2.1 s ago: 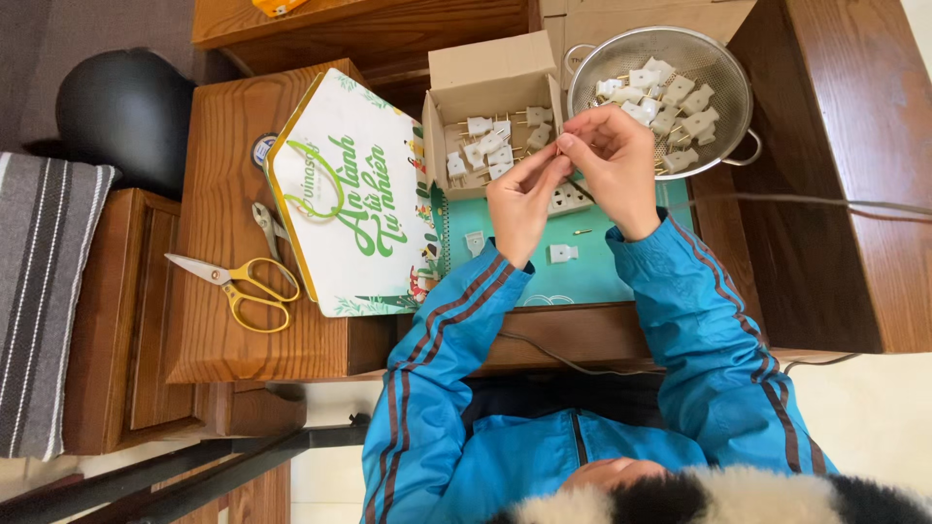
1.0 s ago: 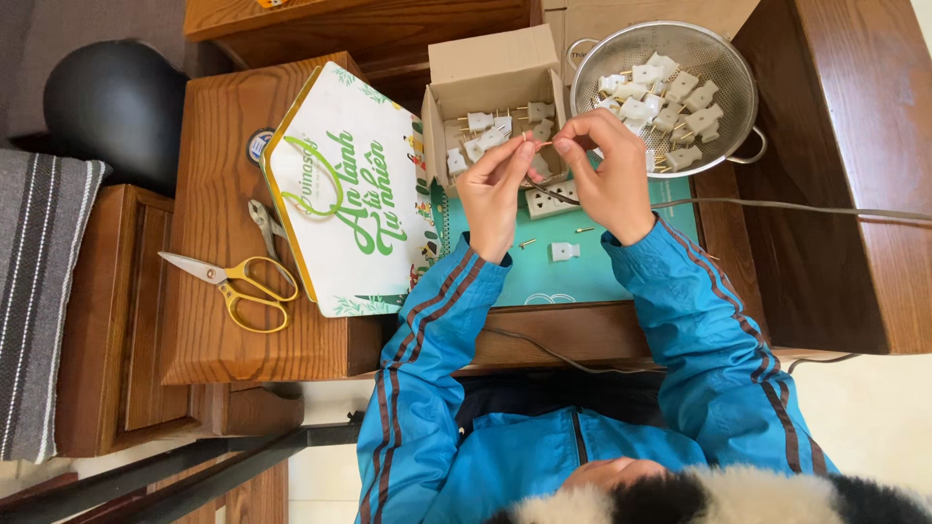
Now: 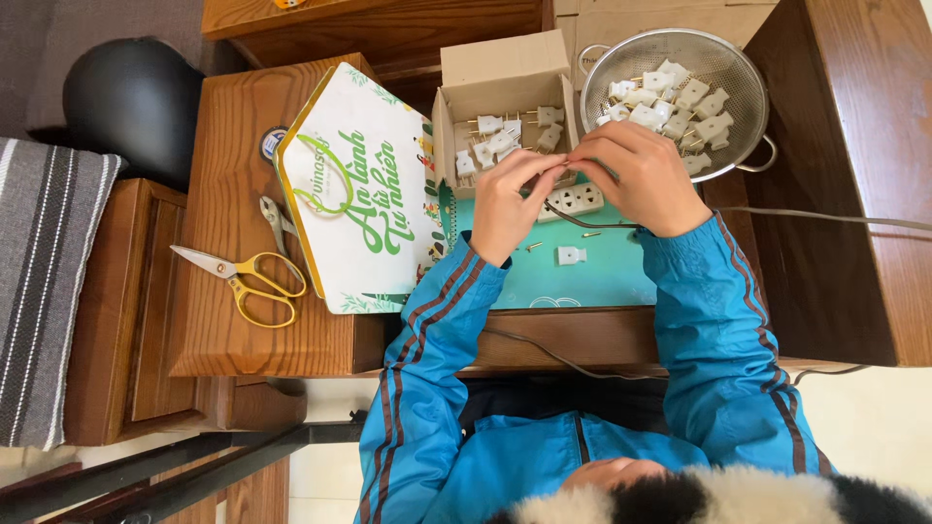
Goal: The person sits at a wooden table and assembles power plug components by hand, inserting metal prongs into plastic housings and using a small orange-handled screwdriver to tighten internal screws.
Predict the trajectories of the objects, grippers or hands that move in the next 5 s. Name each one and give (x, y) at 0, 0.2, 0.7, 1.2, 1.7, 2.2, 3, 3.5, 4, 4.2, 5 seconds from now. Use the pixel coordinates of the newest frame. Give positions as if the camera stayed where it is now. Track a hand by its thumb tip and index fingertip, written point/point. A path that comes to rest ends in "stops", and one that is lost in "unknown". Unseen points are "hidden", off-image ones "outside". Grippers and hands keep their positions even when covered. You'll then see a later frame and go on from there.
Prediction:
left hand: (557, 165)/(566, 155) (557, 168)/(566, 159) (555, 171)/(565, 163) (557, 171)/(566, 164) (570, 174)/(574, 167) (564, 169)/(569, 163) (558, 177)/(568, 171) (565, 181)/(569, 172) (563, 176)/(569, 171) (561, 180)/(573, 180) (568, 191)/(578, 185)
right hand: (575, 157)/(573, 157) (580, 160)/(579, 160) (584, 162)/(582, 159) (580, 164)/(577, 165) (583, 159)/(578, 162) (580, 158)/(583, 160) (575, 169)/(574, 178) (578, 166)/(582, 172) (581, 174)/(583, 171) (573, 181)/(574, 175) (575, 183)/(579, 188)

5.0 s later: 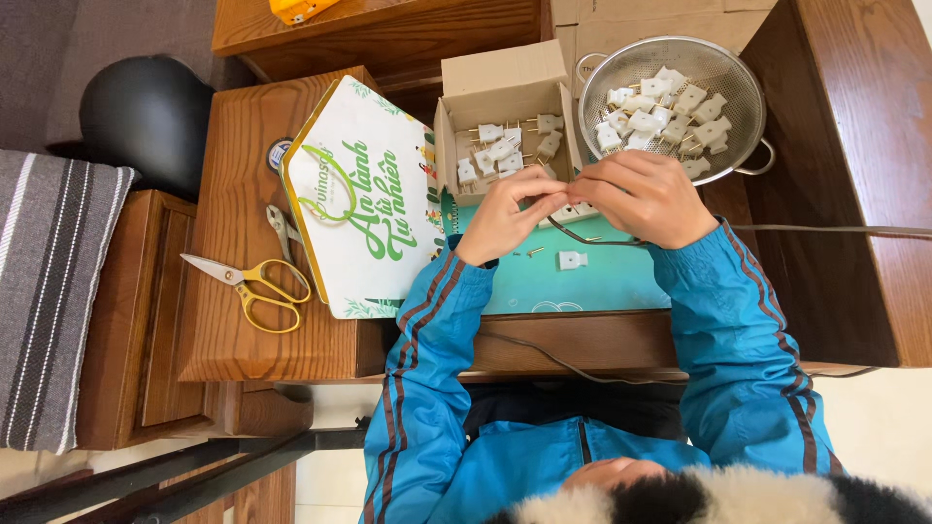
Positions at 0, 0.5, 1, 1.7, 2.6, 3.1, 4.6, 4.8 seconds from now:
left hand: (566, 195)/(576, 190) (561, 182)/(563, 179) (564, 184)/(572, 181) (563, 179)/(564, 177) (558, 180)/(563, 176) (560, 179)/(566, 178) (563, 184)/(567, 180) (557, 177)/(561, 173)
right hand: (572, 188)/(577, 192) (578, 169)/(584, 174) (576, 177)/(578, 182) (581, 165)/(584, 170) (582, 168)/(586, 174) (581, 170)/(580, 173) (579, 172)/(579, 179) (579, 168)/(579, 171)

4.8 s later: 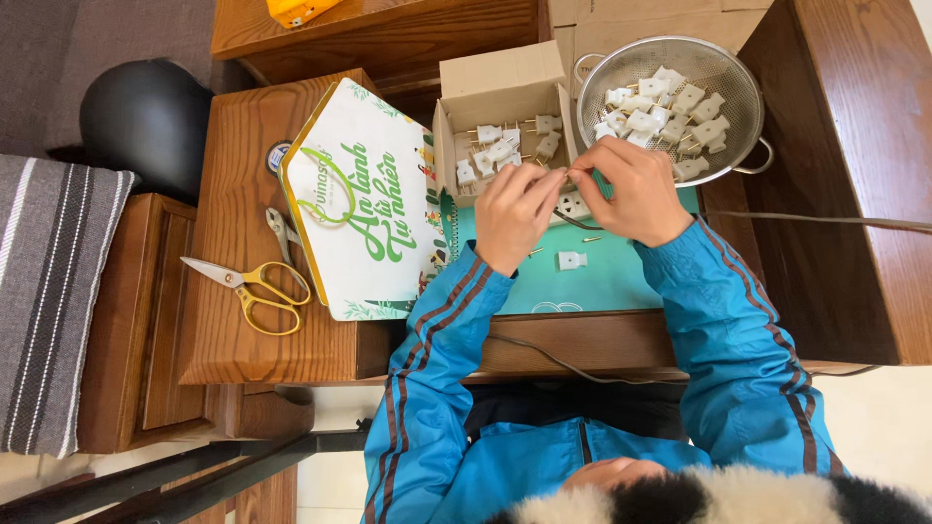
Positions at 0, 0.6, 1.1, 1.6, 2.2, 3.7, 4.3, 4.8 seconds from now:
gray-brown power cord with stripped ends: (587, 227) (587, 235) (589, 230) (588, 228) (588, 227) (588, 229) (677, 206) (676, 205)
left hand: (555, 178)/(560, 174) (562, 181)/(567, 177) (558, 177)/(561, 175) (559, 181)/(565, 179) (556, 180)/(564, 178) (559, 180)/(565, 175) (545, 165)/(541, 153) (541, 162)/(540, 153)
right hand: (577, 169)/(577, 172) (576, 171)/(579, 175) (579, 164)/(582, 169) (575, 174)/(575, 178) (576, 173)/(573, 175) (579, 167)/(581, 173) (547, 183)/(548, 184) (556, 173)/(553, 169)

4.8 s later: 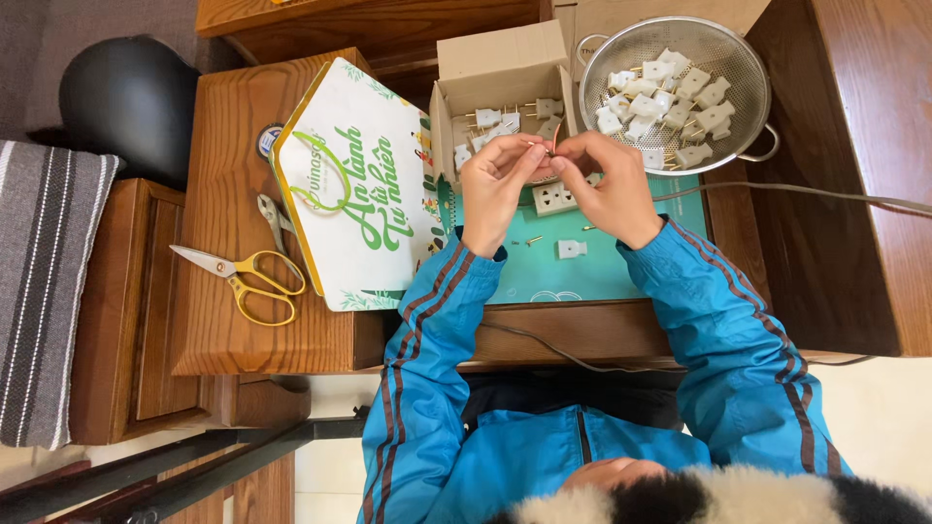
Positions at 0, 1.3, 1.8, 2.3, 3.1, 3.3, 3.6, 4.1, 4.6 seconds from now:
gray-brown power cord with stripped ends: (681, 192) (591, 216) (589, 212) (590, 205) (591, 227) (592, 227) (594, 230) (594, 225) (684, 206)
left hand: (543, 148)/(542, 138) (567, 166)/(570, 160) (566, 168)/(566, 159) (565, 163)/(569, 145) (565, 173)/(572, 159) (566, 173)/(573, 159) (569, 173)/(577, 160) (568, 172)/(578, 166) (549, 151)/(547, 141)
right hand: (558, 159)/(555, 154) (578, 157)/(576, 159) (580, 152)/(578, 157) (592, 143)/(591, 155) (590, 160)/(582, 162) (590, 160)/(587, 163) (590, 158)/(588, 162) (593, 152)/(594, 157) (549, 164)/(552, 156)

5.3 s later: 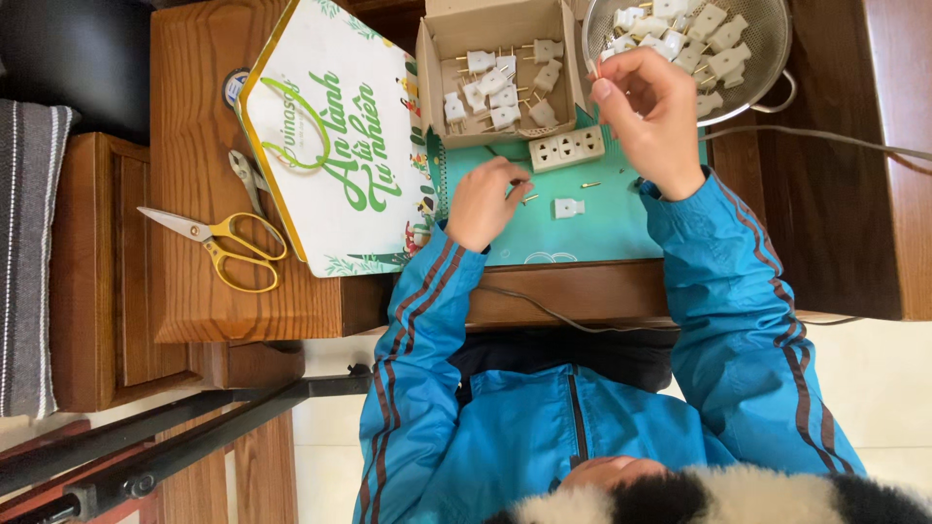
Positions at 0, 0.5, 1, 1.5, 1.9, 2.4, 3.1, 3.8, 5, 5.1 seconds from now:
gray-brown power cord with stripped ends: (722, 131) (729, 130) (756, 121) (760, 115) (775, 106) (756, 108) (753, 110) (752, 113) (759, 106) (761, 105)
brass plug prong: (530, 199) (528, 200) (531, 201) (530, 169) (570, 108) (565, 96) (557, 107) (547, 102) (534, 96) (534, 96)
left hand: (530, 186)/(527, 184) (528, 209)/(523, 200) (522, 198)/(519, 205) (529, 180)/(534, 164) (561, 119)/(567, 94) (566, 118)/(572, 100) (566, 123)/(576, 105) (559, 114)/(569, 113) (541, 110)/(553, 105) (541, 108)/(553, 102)
right hand: (598, 81)/(599, 84) (604, 82)/(605, 83) (605, 79)/(606, 79) (607, 77)/(607, 76) (601, 88)/(603, 91) (580, 102)/(583, 100) (574, 104)/(581, 104) (577, 102)/(582, 93) (579, 107)/(575, 113) (581, 105)/(576, 112)

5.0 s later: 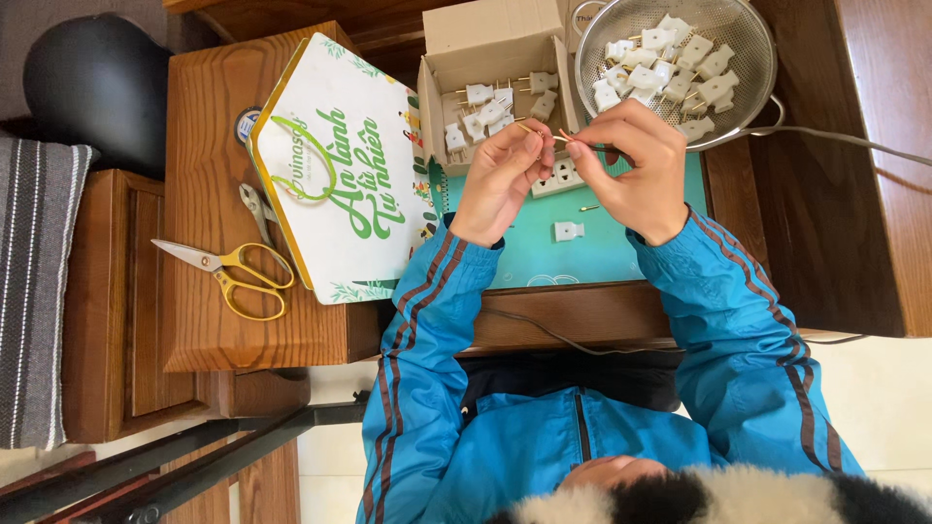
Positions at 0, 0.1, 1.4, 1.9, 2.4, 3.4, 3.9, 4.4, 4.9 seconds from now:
gray-brown power cord with stripped ends: (746, 131) (747, 130) (716, 164) (713, 165) (714, 163) (712, 166) (712, 177) stops
brass plug prong: (529, 128) (528, 128) (543, 134) (544, 134) (544, 136) (547, 136) (542, 133) stops
left hand: (537, 139)/(549, 134) (537, 137)/(550, 132) (557, 141)/(562, 128) (560, 142)/(563, 128) (559, 144)/(565, 130) (564, 143)/(569, 132) (556, 138)/(563, 127) stops

